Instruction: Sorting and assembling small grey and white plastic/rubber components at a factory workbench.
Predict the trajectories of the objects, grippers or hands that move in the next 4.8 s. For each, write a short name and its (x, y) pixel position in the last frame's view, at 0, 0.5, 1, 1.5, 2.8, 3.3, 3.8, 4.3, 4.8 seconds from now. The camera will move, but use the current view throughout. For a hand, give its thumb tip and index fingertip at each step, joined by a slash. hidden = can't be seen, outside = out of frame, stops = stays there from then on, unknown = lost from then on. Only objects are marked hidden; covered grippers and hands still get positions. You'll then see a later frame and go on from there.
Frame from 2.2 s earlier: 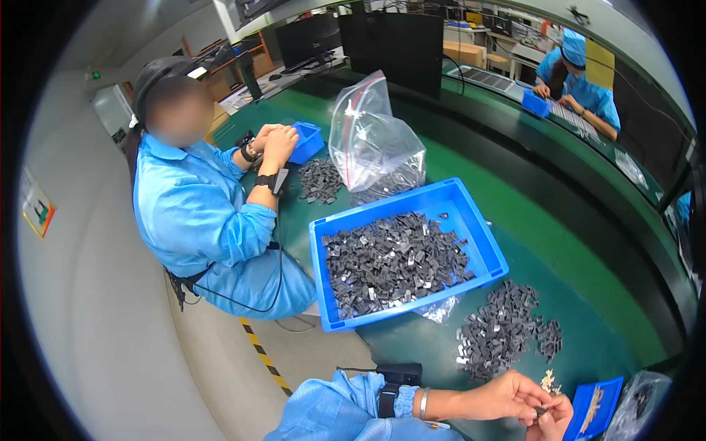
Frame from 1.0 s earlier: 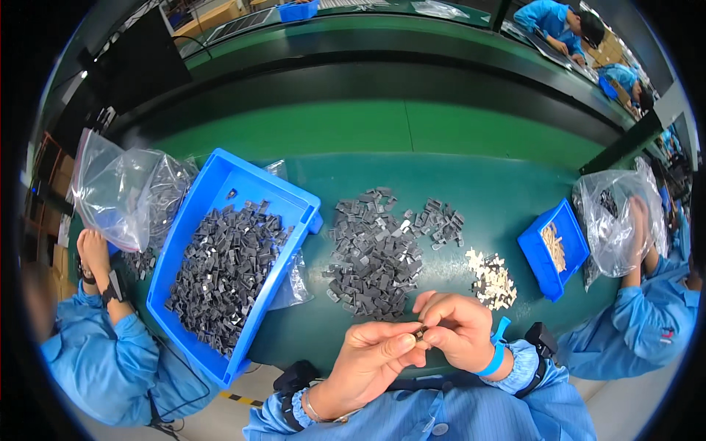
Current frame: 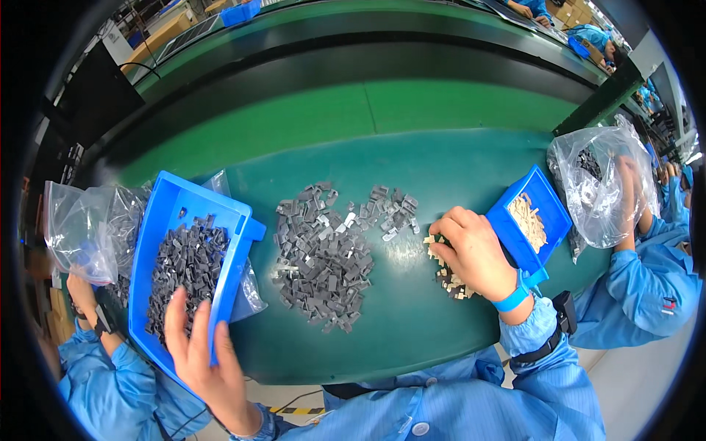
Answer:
small black adhesive tab with cream backing: (429, 239) (444, 275) hidden hidden (397, 305) (386, 308) (374, 311) (360, 315) (372, 349)
left hand: (215, 329)/(202, 303) (423, 323)/(424, 288) (418, 311)/(431, 305) (424, 333)/(429, 325) (393, 315)/(403, 314) (427, 305)/(429, 297) (426, 303)/(429, 292) (363, 323)/(358, 309) (366, 356)/(375, 363)
right hand: (438, 247)/(438, 234) (453, 273)/(453, 253) (449, 315)/(451, 308) (439, 327)/(441, 322) (412, 309)/(407, 304) (443, 295)/(438, 292) (444, 295)/(435, 287) (512, 249)/(513, 249) (559, 223)/(560, 222)

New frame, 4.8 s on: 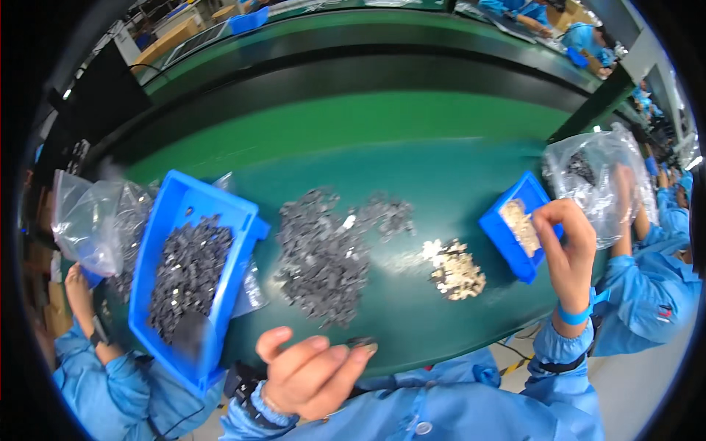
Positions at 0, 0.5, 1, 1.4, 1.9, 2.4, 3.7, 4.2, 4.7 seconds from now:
small black adhesive tab with cream backing: (362, 343) (371, 358) (399, 278) (405, 278) (396, 326) (402, 322) hidden hidden hidden
small dark grey plastic part: hidden hidden hidden (352, 253) (386, 331) (397, 339) (388, 316) (388, 317) (390, 322)
left hand: (356, 351)/(364, 356) (357, 367)/(369, 370) (350, 284)/(341, 262) (351, 268)/(346, 261) (379, 343)/(385, 325) (390, 345)/(399, 308) (381, 332)/(379, 309) (382, 335)/(380, 312) (385, 338)/(380, 319)
right hand: (541, 221)/(543, 220) (385, 352)/(386, 344) (407, 282)/(412, 281) (410, 286)/(415, 278) (391, 339)/(396, 316) (402, 346)/(403, 316) (399, 322)/(399, 314) (396, 325)/(400, 318) (391, 322)/(399, 313)

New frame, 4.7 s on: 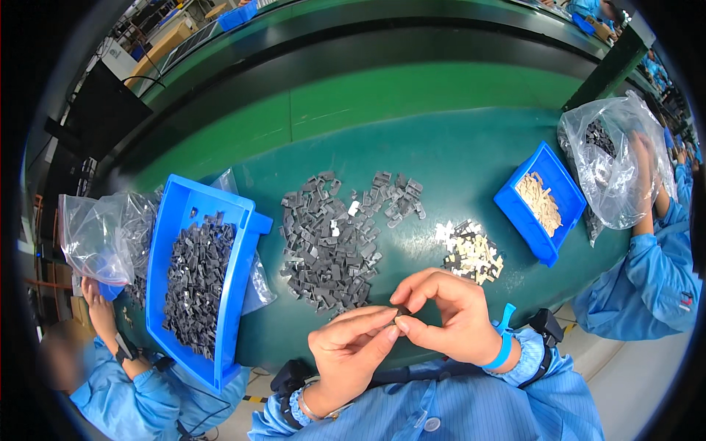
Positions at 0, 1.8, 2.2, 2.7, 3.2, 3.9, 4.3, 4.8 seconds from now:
small black adhesive tab with cream backing: hidden hidden (437, 231) (438, 233) (436, 250) (432, 282) (422, 307) (425, 307)
left hand: (397, 333)/(391, 313) (202, 306)/(180, 277) (387, 332)/(386, 306) (419, 310)/(428, 286) (434, 302)/(440, 280) (433, 298)/(441, 275) (419, 315)/(425, 300) (424, 319)/(429, 309)
right hand: (403, 316)/(412, 307) (456, 240)/(455, 225) (445, 239)/(445, 228) (448, 240)/(446, 229) (455, 236)/(455, 228) (438, 287)/(433, 276) (431, 308)/(426, 294) (436, 312)/(434, 300)

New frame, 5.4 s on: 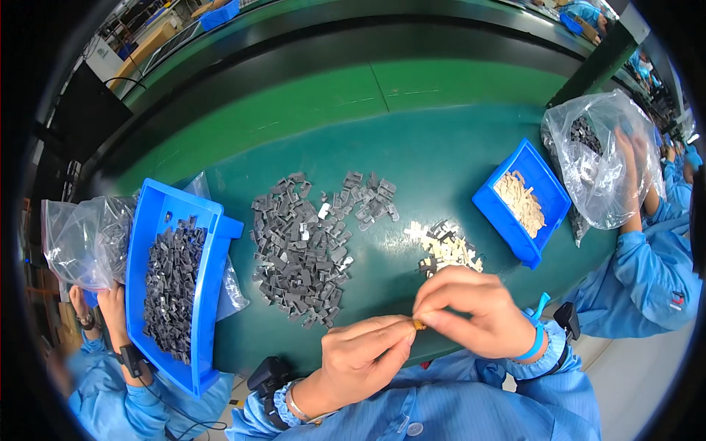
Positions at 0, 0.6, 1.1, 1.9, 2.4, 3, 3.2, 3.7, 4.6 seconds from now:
small black adhesive tab with cream backing: (419, 324) (373, 303) (362, 314) (347, 314) (341, 317) (361, 329) (329, 334) (376, 336) (468, 241)
small beige backing paper strip: hidden hidden hidden hidden (404, 283) (491, 221) hidden hidden hidden
left hand: (407, 333)/(412, 325) (365, 322)/(385, 314) (356, 331)/(373, 315) (345, 326)/(341, 311) (337, 331)/(338, 317) (346, 344)/(356, 350) (320, 348)/(329, 351) (362, 349)/(370, 349) (275, 307)/(271, 295)
right hand: (426, 319)/(423, 316) (478, 262)/(479, 250) (370, 328)/(363, 311) (358, 322)/(353, 308) (420, 282)/(413, 275) (535, 207)/(537, 206) (557, 184)/(560, 183) (409, 321)/(405, 313) (472, 251)/(476, 243)

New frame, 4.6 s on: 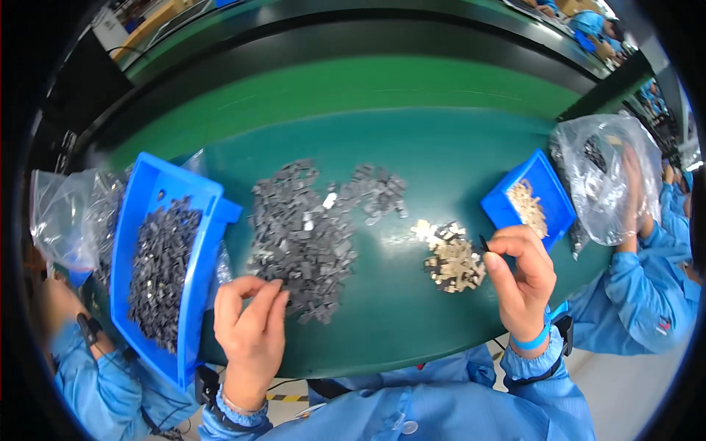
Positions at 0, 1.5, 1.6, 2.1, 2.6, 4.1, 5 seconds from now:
small black adhesive tab with cream backing: (484, 245) (410, 320) (417, 318) (413, 311) (410, 305) hidden hidden
small dark grey plastic part: hidden (382, 330) (384, 330) (401, 335) (387, 315) (390, 307) (389, 329)
left hand: (275, 296)/(273, 283) (366, 329)/(368, 320) (368, 336)/(370, 327) (389, 340)/(392, 316) (385, 330)/(382, 302) (382, 330)/(381, 305) (389, 336)/(385, 290)
right hand: (488, 255)/(493, 248) (374, 345)/(397, 315) (382, 341)/(406, 313) (405, 340)/(406, 327) (412, 323)/(415, 305) (389, 317)/(398, 307) (395, 326)/(399, 325)

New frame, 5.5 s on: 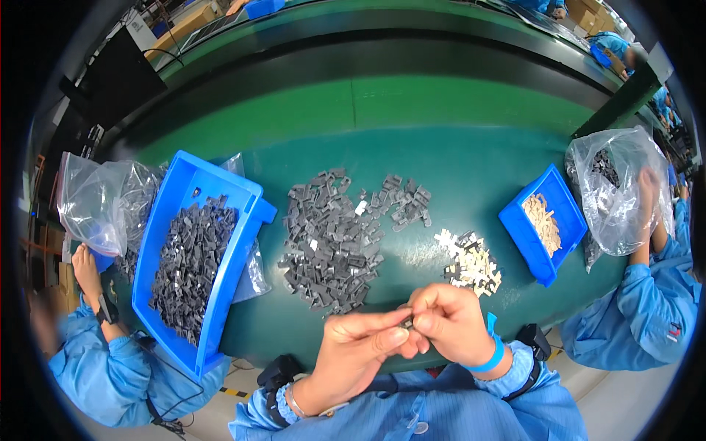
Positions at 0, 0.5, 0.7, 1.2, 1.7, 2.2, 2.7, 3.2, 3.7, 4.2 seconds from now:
small dark grey plastic part: (407, 323) (235, 323) hidden hidden hidden hidden hidden hidden hidden hidden
small black adhesive tab with cream backing: hidden hidden hidden (443, 238) (413, 307) (411, 327) (406, 315) (397, 304) (387, 293) (397, 303)
left hand: (398, 339)/(409, 314) (236, 338)/(224, 310) (184, 287)/(168, 256) (353, 316)/(353, 289) (414, 313)/(416, 287) (404, 336)/(415, 330) (402, 322)/(411, 317) (393, 321)/(400, 323) (384, 303)/(393, 298) (395, 310)/(397, 294)
right hand: (417, 318)/(414, 319) (459, 259)/(461, 249) (453, 246)/(454, 231) (450, 243)/(450, 235) (428, 305)/(432, 298) (413, 326)/(410, 312) (420, 320)/(415, 310) (403, 316)/(405, 316) (407, 300)/(390, 287) (419, 305)/(411, 300)

